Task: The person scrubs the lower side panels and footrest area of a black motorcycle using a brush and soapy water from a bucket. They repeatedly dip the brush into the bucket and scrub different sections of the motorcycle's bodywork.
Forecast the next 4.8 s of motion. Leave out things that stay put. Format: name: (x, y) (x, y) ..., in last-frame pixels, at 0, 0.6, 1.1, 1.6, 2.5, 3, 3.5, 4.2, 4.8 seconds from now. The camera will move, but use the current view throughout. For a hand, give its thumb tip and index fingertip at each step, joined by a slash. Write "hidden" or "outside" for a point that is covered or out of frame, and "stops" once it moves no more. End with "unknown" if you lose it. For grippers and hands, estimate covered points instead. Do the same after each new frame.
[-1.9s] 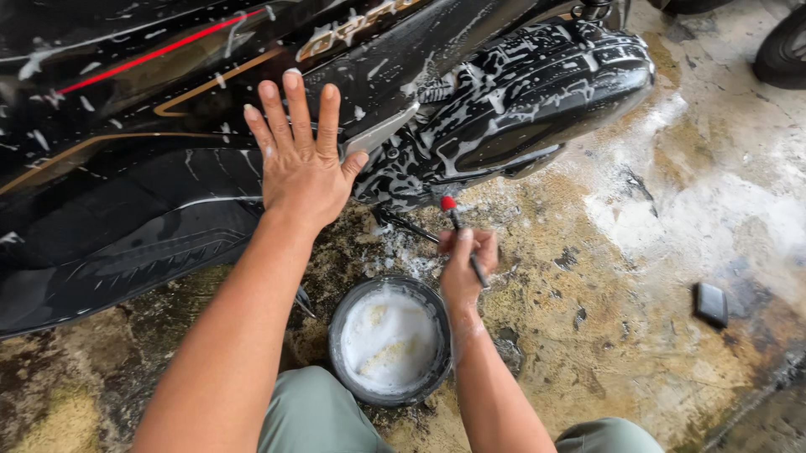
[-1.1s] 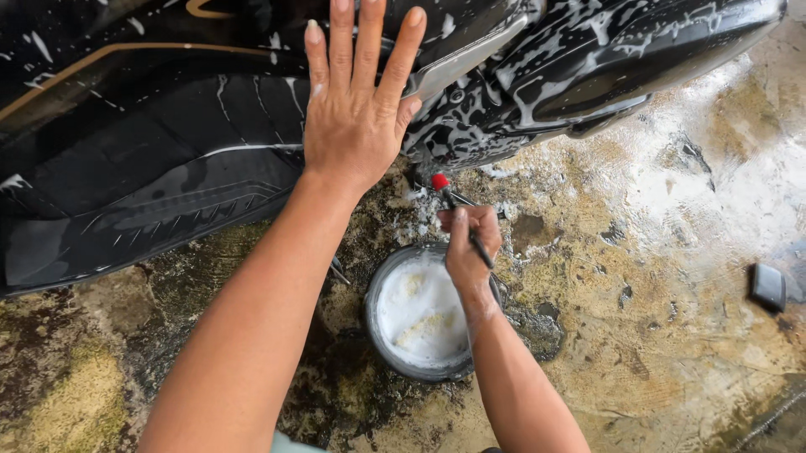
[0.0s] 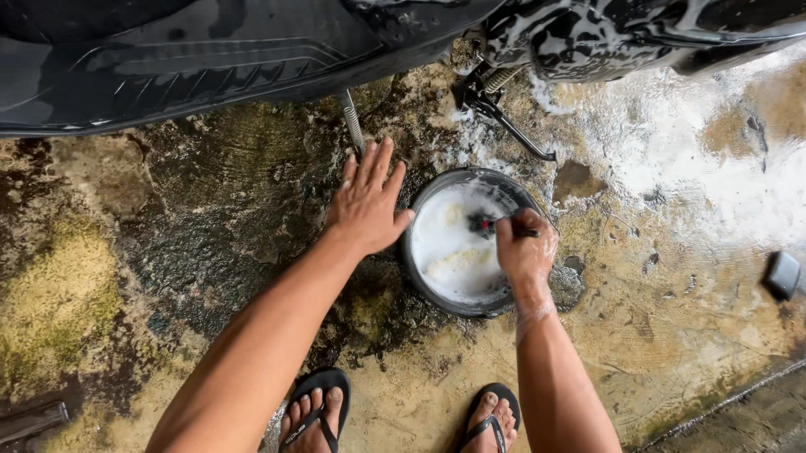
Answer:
black detailing brush with red collar: (501, 226) (461, 240) (442, 236) (532, 122) (479, 94) (480, 97) (481, 106) (474, 111) (489, 124)
left hand: (411, 211)/(402, 166) (397, 244)/(386, 232) (376, 229)/(360, 208) (387, 199)/(372, 146) stops
right hand: (503, 223)/(501, 231) (462, 239)/(457, 239) (441, 236)/(438, 237) (544, 124)/(538, 114) (475, 117)/(469, 109) (474, 109)/(468, 106) (472, 122)/(468, 116) (468, 127)/(464, 123) (488, 134)/(480, 136)

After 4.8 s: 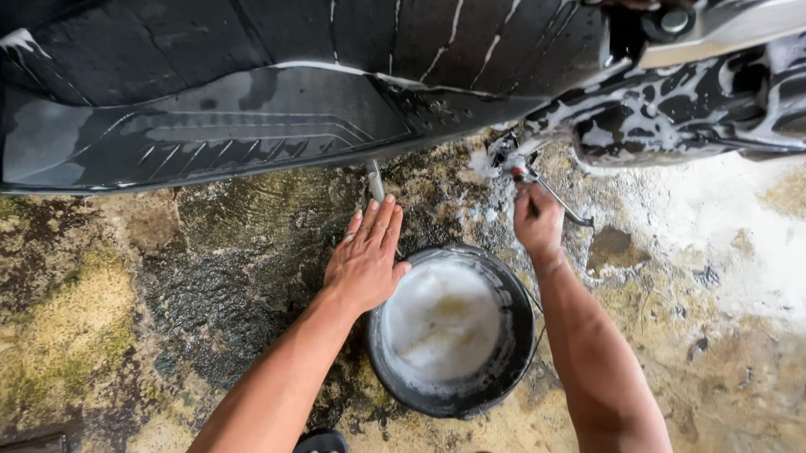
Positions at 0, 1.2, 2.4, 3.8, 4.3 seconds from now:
black detailing brush with red collar: (524, 185) (567, 210) (357, 383) (418, 218) (420, 228)
black bucket of soapy water: (451, 330) (451, 330) (372, 379) (365, 376) (365, 376)
left hand: (408, 267)/(397, 212) (402, 273)/(397, 232) (294, 360)/(319, 303) (253, 225)/(227, 148) (267, 218)/(221, 148)
right hand: (522, 195)/(513, 196) (570, 214)/(564, 218) (358, 396)/(354, 384) (426, 220)/(419, 221) (427, 229)/(419, 232)

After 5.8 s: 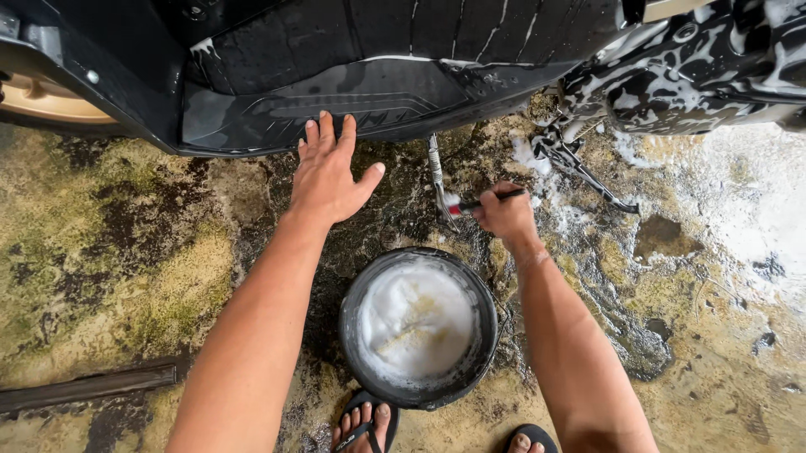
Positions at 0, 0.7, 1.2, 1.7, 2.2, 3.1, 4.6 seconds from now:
black detailing brush with red collar: (481, 203) (496, 180) (472, 168) (447, 198) (427, 177) (445, 211) (504, 207)
left hand: (383, 167)/(349, 120) (381, 168)/(350, 121) (373, 163)/(351, 121) (357, 154)/(352, 121) (352, 145)/(352, 121) (357, 198)/(342, 152) (332, 182)/(305, 125)
right hand: (484, 197)/(479, 204) (506, 172)/(496, 176) (477, 163)/(469, 165) (448, 201)/(443, 198) (418, 213)/(416, 205) (436, 215)/(434, 220) (523, 197)/(514, 206)

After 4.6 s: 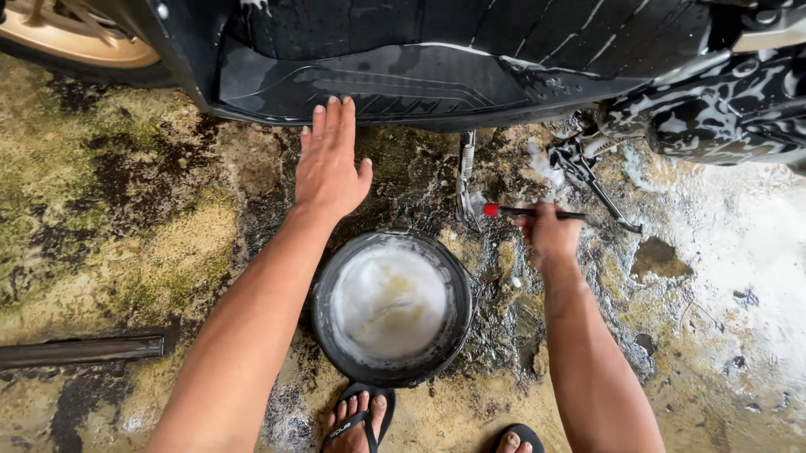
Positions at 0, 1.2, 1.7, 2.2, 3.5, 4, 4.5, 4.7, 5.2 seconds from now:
black detailing brush with red collar: (524, 211) (510, 172) (521, 215) (416, 276) (481, 227) (561, 167) (598, 171) (588, 169) (610, 148)
left hand: (366, 164)/(348, 100) (360, 157)/(343, 102) (364, 148)/(348, 103) (367, 157)/(355, 101) (353, 144)/(350, 106) (363, 130)/(355, 107) (359, 131)/(352, 106) (364, 138)/(355, 110) (367, 145)/(354, 110)
right hand: (544, 204)/(533, 211) (530, 167)/(519, 171) (537, 208)/(530, 212) (420, 268)/(416, 280) (502, 225)/(485, 230) (568, 176)/(560, 164) (612, 187)/(607, 178) (601, 174)/(596, 165) (622, 150)/(617, 145)

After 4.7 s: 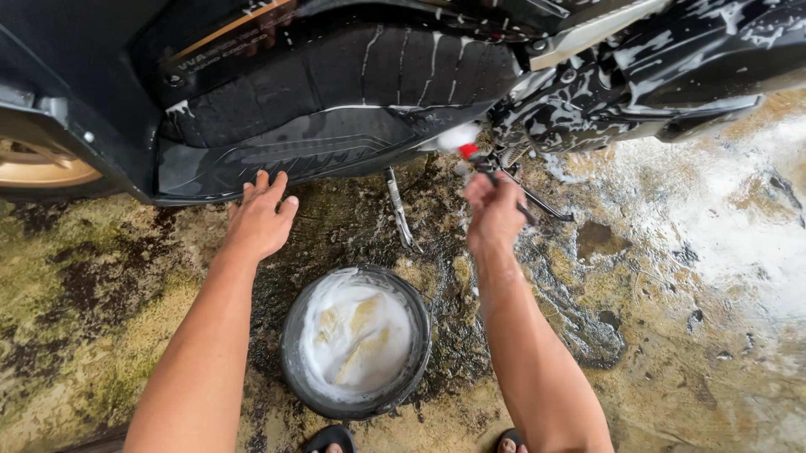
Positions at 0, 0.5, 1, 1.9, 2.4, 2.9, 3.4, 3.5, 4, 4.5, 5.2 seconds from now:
black detailing brush with red collar: (491, 177) (500, 157) (490, 153) (485, 148) (494, 144) (481, 158) (489, 160) (488, 158) (492, 160) (487, 143) (532, 125)
right hand: (502, 179)/(497, 173) (509, 156)/(505, 152) (492, 154)/(488, 146) (497, 166)/(491, 159) (493, 149)/(495, 134) (489, 158)/(488, 150) (503, 182)/(499, 176) (505, 181)/(500, 173) (508, 165)/(504, 160) (482, 153)/(472, 146) (547, 159)/(542, 147)

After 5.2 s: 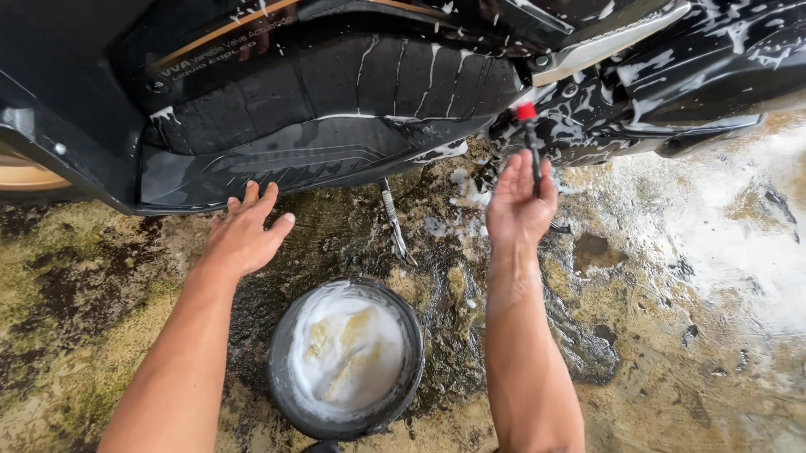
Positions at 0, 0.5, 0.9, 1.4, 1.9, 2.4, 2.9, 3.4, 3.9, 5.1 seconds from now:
black detailing brush with red collar: (531, 141) (528, 180) (486, 173) (456, 185) (404, 215) (430, 212) (385, 274) (366, 371) (347, 347) (418, 213)
left hand: (290, 217)/(272, 187) (285, 213)/(271, 188) (270, 221)/(252, 197) (258, 220)/(246, 199) (246, 224)/(233, 202) (232, 227)/(217, 203) (241, 221)/(220, 201) (257, 215)/(234, 205) (256, 216)/(218, 199) (211, 224)/(192, 200)
right hand: (546, 176)/(542, 163) (554, 196)/(547, 187) (501, 195)/(484, 183) (470, 206)/(456, 193) (424, 230)/(413, 220) (450, 232)/(444, 224) (406, 268)/(392, 274) (365, 361)/(367, 375) (357, 336)/(348, 341) (437, 227)/(436, 220)

